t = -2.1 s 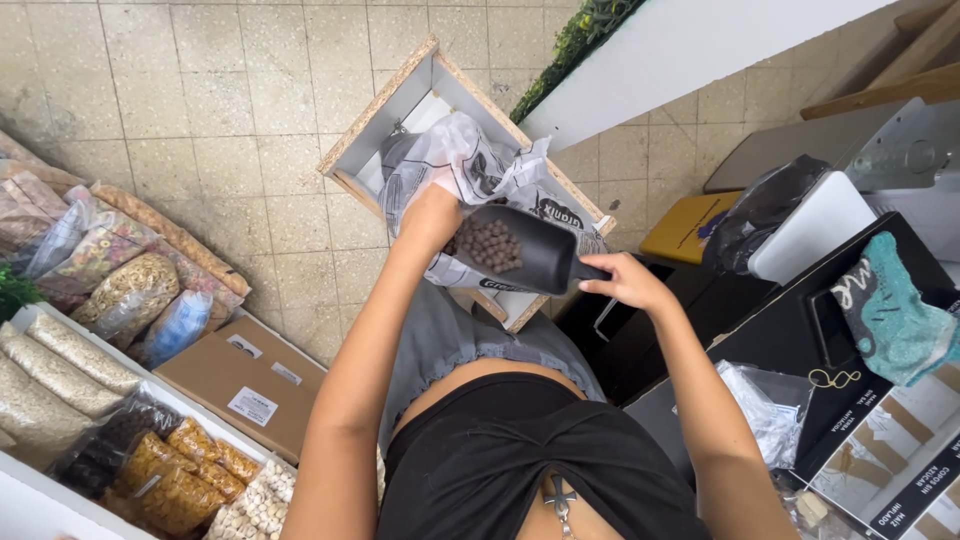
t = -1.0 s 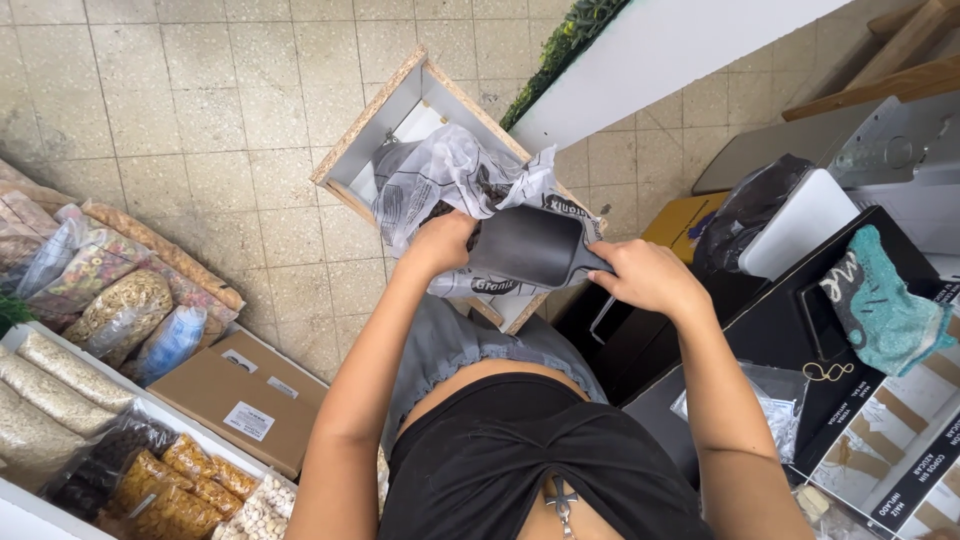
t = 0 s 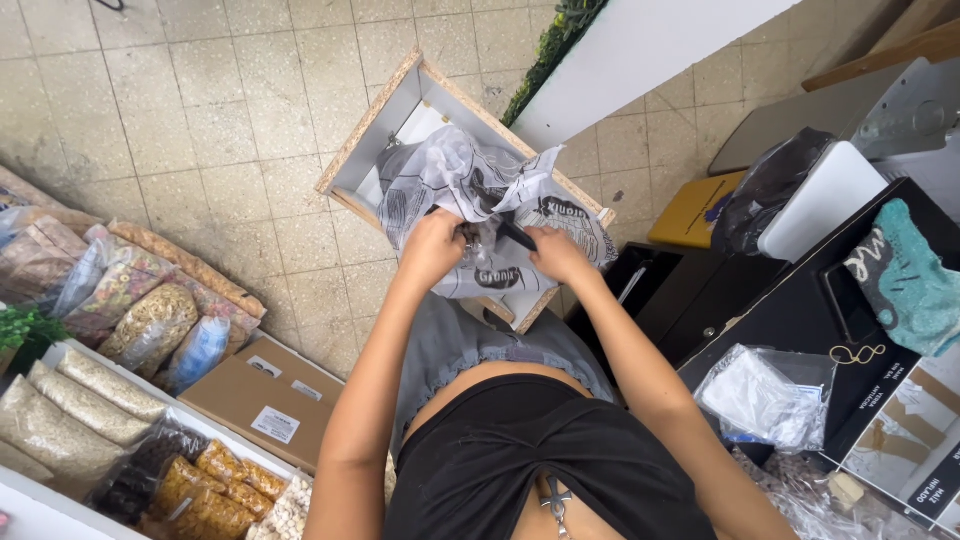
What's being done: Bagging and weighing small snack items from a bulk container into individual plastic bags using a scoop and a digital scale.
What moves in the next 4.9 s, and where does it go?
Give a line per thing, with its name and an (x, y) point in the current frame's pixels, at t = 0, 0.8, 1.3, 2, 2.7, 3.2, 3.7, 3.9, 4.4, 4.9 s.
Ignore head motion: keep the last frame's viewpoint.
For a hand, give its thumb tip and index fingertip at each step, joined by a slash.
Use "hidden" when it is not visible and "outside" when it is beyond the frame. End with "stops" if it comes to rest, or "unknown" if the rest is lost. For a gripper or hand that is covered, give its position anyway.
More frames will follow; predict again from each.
black plastic scoop: (507, 231) (506, 205) stops
small clear plastic snack bag: (474, 243) (550, 266) (689, 445) outside (713, 539) (699, 531) (694, 520) (695, 521) outside outside
left hand: (456, 237)/(467, 227) (521, 249)/(563, 249) (689, 413)/(717, 450) outside (701, 531)/outside (665, 491)/(720, 507) (652, 479)/(702, 483) (653, 483)/(707, 487) (686, 534)/outside (633, 460)/(655, 451)
right hand: (529, 255)/(524, 230) (571, 277)/(565, 248) (693, 467)/(688, 437) outside (666, 501)/(707, 522) (671, 512)/(694, 537) (657, 511)/outside (655, 506)/(716, 535) (695, 538)/outside outside

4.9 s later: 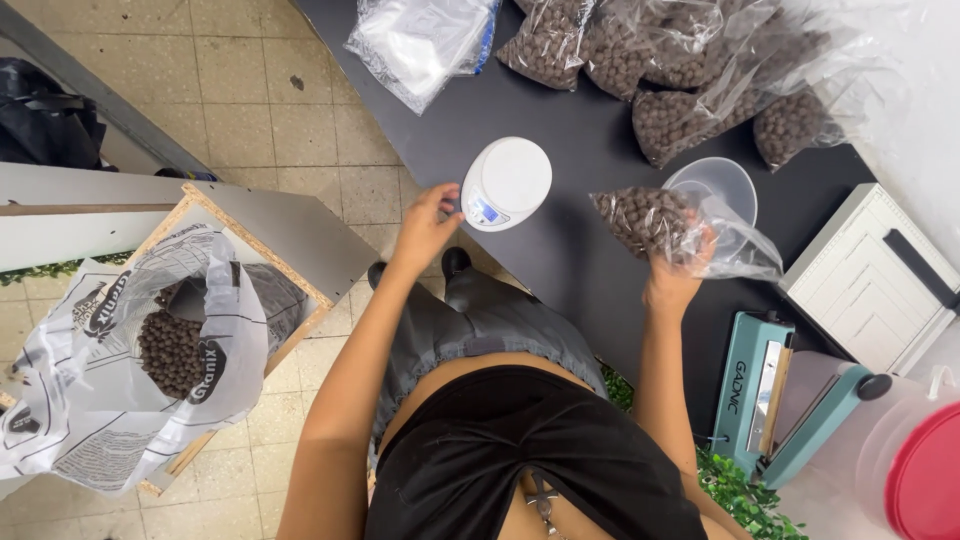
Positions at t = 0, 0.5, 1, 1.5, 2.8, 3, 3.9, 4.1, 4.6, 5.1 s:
small clear plastic snack bag: (667, 228) (665, 245) (528, 159) (527, 162) (527, 162) (513, 160) (791, 130) (796, 126) (750, 205) (796, 131)
left hand: (462, 216)/(457, 186) (480, 222)/(464, 179) (386, 270)/(377, 248) (334, 323)/(329, 305) (325, 362)/(324, 354) (320, 362)/(326, 351) (357, 318)/(360, 312) (372, 316)/(376, 311) stops
right hand: (643, 235)/(702, 223) (640, 248)/(696, 239) (509, 183)/(544, 151) (621, 231)/(614, 248) (566, 206)/(605, 169) (519, 162)/(540, 117) (870, 159)/(863, 149) (832, 156)/(823, 163) (793, 238)/(790, 241) (838, 132)/(828, 137)

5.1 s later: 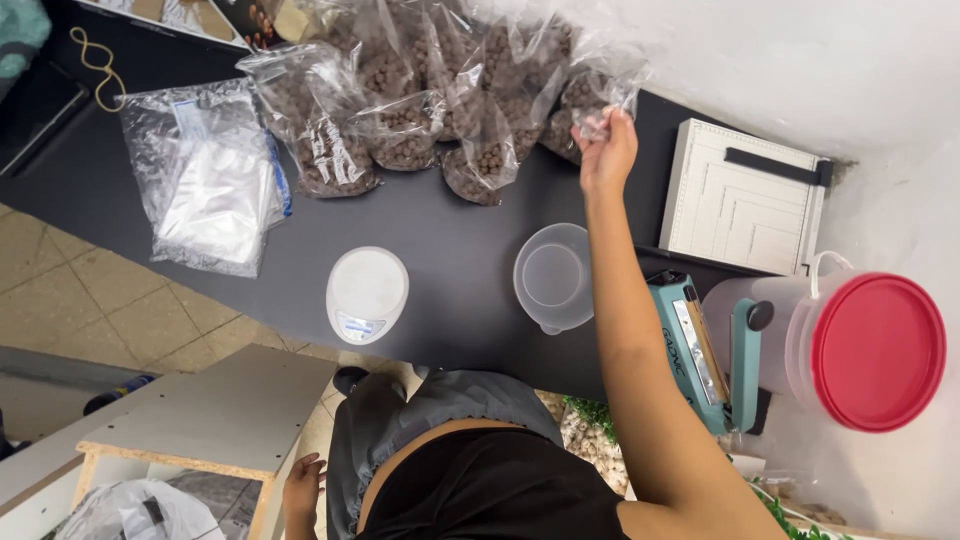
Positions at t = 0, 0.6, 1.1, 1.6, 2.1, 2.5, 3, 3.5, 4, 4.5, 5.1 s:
small clear plastic snack bag: (588, 120) (572, 113) (564, 131) (564, 131) (564, 131) (564, 131) (564, 131) (564, 131) (564, 131) (564, 131) hidden
small clear plastic snack bag: hidden hidden hidden hidden hidden (251, 208) (233, 191) (190, 171) (135, 372) (63, 515) outside
left hand: (318, 461)/(321, 451) (321, 475)/(325, 463) (333, 522)/(338, 508) outside (240, 455)/(251, 431) (249, 315)/(232, 281) (261, 316)/(245, 279) (259, 318)/(244, 285) (20, 398)/(93, 318) outside outside
right hand: (617, 110)/(611, 117) (597, 114)/(600, 113) (531, 194)/(537, 185) (187, 195)/(182, 168) (247, 101)/(225, 84) (263, 164)/(260, 160) (244, 131)/(245, 135) (176, 76)/(205, 96) (130, 299)/(139, 301) (147, 436)/(159, 435) outside

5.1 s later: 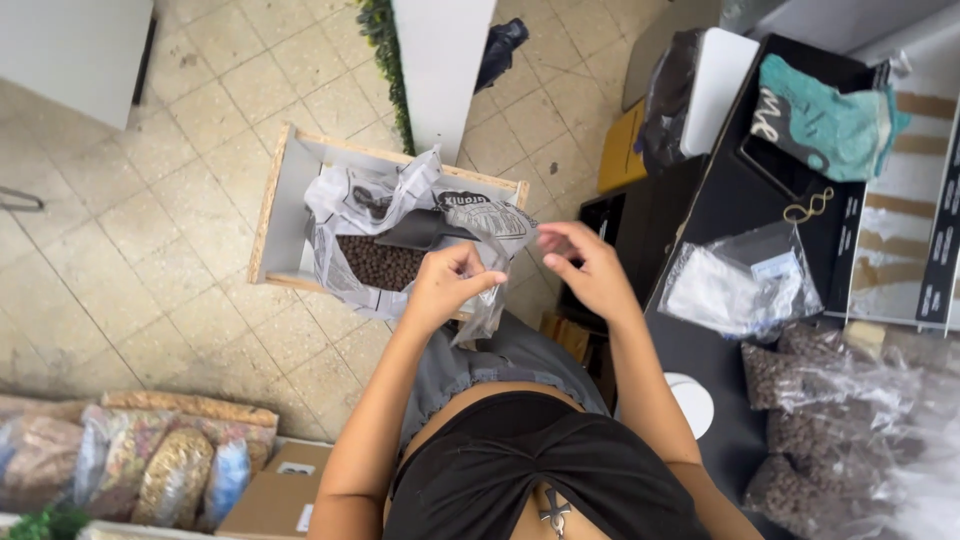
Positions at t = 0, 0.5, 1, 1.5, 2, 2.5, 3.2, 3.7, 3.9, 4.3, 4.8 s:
small clear plastic snack bag: (489, 270) (481, 280) (472, 256) (478, 250) (455, 247) (456, 238) (423, 280) (427, 277) (420, 273) (428, 275) (436, 263)
left hand: (506, 277)/(483, 279) (480, 277)/(464, 309) (455, 268)/(434, 285) (473, 279)/(473, 265) (505, 275)/(508, 264) (467, 268)/(464, 272) (415, 289)/(389, 301) (396, 318)/(399, 324) (389, 314)/(393, 322) (394, 313)/(396, 318) (421, 282)/(409, 307)
right hand: (542, 256)/(539, 227) (500, 283)/(514, 284) (512, 297)/(529, 296) (525, 272)/(524, 278) (499, 286)/(503, 283) (473, 287)/(470, 263) (444, 218)/(458, 222) (388, 218)/(415, 230) (389, 227)/(415, 237) (388, 228)/(416, 237) (418, 228)/(439, 234)

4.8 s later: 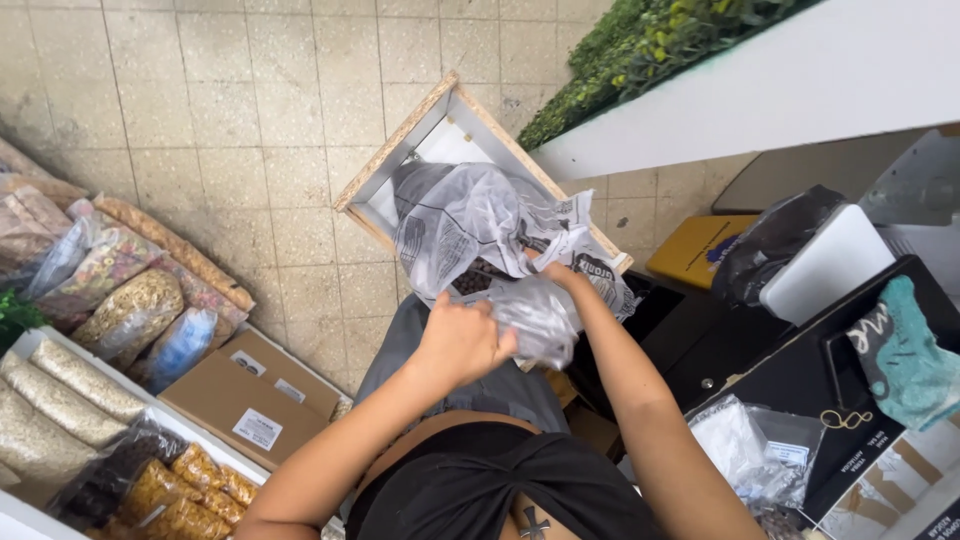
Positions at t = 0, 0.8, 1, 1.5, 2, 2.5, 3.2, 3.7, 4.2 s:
black plastic scoop: hidden (557, 276) (573, 284) (574, 287) (564, 301) (586, 305) (532, 273) (511, 260) (502, 270)
small clear plastic snack bag: (533, 318) (511, 304) (511, 296) (507, 275) (505, 278) (511, 273) (481, 188) (485, 191) (485, 199)
left hand: (513, 332)/(480, 339) (495, 282)/(496, 275) (500, 275)/(502, 267) (497, 264)/(501, 253) (494, 278)/(499, 268) (492, 275)/(495, 263) (501, 242)/(500, 230) (504, 233)/(500, 221) (497, 236)/(497, 223)
right hand: (510, 248)/(518, 257) (601, 276)/(598, 267) (618, 289)/(611, 260) (612, 290)/(613, 274) (600, 319)/(606, 268) (621, 326)/(626, 276) (527, 246)/(537, 241) (520, 244)/(524, 245) (510, 258)/(522, 255)

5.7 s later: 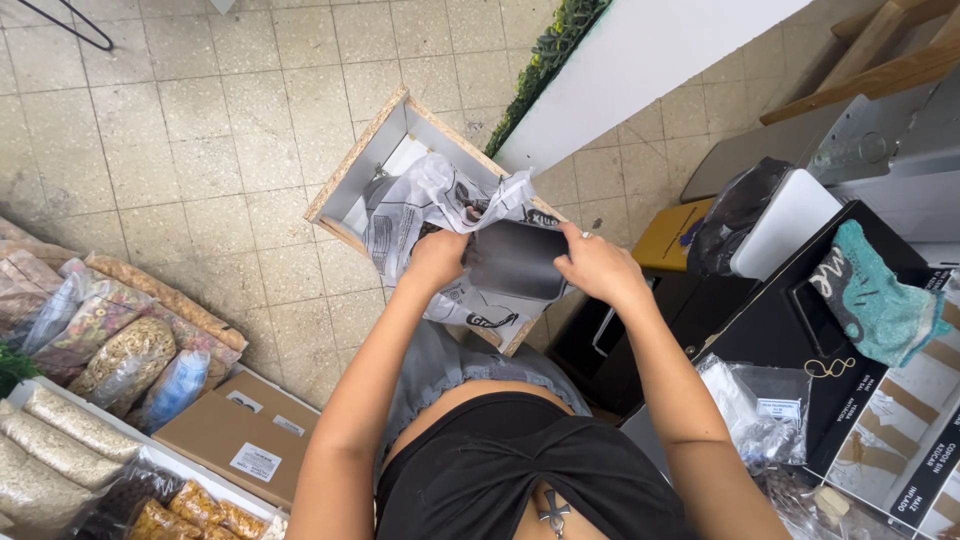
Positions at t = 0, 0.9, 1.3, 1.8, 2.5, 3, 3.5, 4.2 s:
black plastic scoop: (518, 260) (497, 247) (490, 243) stops
small clear plastic snack bag: (463, 258) (481, 280) (569, 385) outside outside outside outside (670, 514)
left hand: (455, 260)/(468, 234) (471, 267)/(519, 257) (612, 376)/(652, 411) outside outside (659, 524)/(705, 538) (653, 519)/(703, 519) (644, 491)/(705, 489)
right hand: (558, 261)/(559, 231) (488, 290)/(497, 256) (528, 357)/(564, 322) (646, 522)/(681, 529) (652, 535)/outside (654, 536)/outside (659, 534)/outside (638, 500)/(699, 502)

